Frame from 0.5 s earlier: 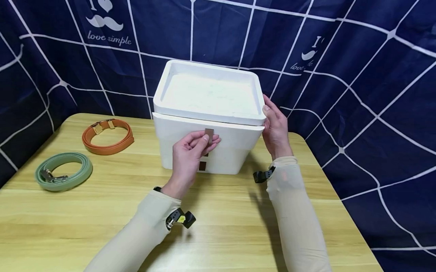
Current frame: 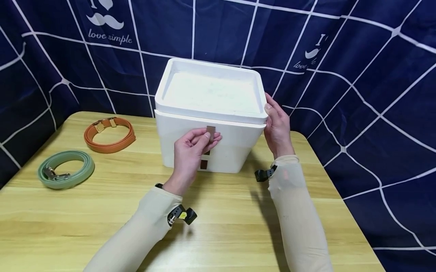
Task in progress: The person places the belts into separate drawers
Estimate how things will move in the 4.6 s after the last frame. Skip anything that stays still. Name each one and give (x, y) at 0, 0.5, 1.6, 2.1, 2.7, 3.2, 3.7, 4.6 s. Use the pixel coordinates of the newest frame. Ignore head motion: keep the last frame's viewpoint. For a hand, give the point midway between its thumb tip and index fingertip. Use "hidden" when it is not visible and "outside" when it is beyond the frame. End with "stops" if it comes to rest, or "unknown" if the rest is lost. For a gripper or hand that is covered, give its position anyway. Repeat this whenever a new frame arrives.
left hand: (217, 133) (216, 132) (216, 131) (217, 144) (214, 156) stops

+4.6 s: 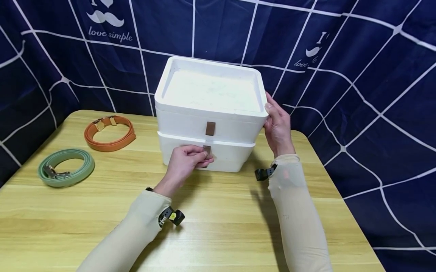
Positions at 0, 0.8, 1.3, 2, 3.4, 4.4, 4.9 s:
left hand: (213, 153) (213, 157) (213, 159) (213, 162) (212, 165) (211, 169) (212, 170)

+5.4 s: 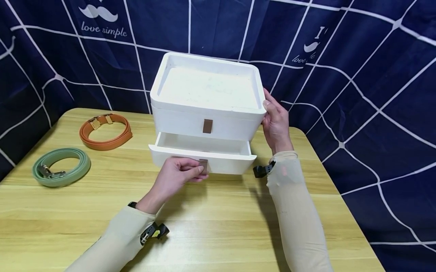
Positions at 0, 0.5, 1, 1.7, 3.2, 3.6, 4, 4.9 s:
left hand: (209, 170) (209, 172) (210, 175) (210, 176) (210, 180) (208, 180) (208, 181) (208, 184)

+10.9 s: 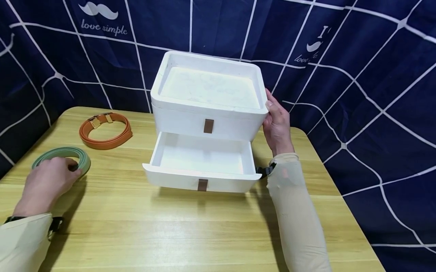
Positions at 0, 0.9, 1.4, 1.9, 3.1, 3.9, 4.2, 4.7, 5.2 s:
coiled green belt: (61, 165) (68, 159) (74, 152) (83, 145) (137, 134) (179, 147) (189, 153) (196, 155) (198, 153)
left hand: (83, 173) (85, 162) (84, 155) (92, 150) (145, 153) (183, 162) (194, 166) (202, 164) (205, 162)

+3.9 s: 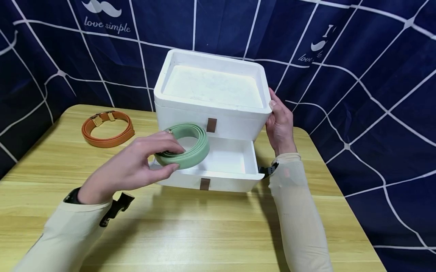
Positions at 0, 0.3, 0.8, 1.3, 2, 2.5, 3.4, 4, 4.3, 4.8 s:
coiled green belt: (182, 147) (192, 152) (198, 154) (201, 152) stops
left hand: (186, 162) (196, 166) (205, 163) (207, 162) (209, 161) (208, 161) (205, 182) (214, 204) (213, 206) (215, 204)

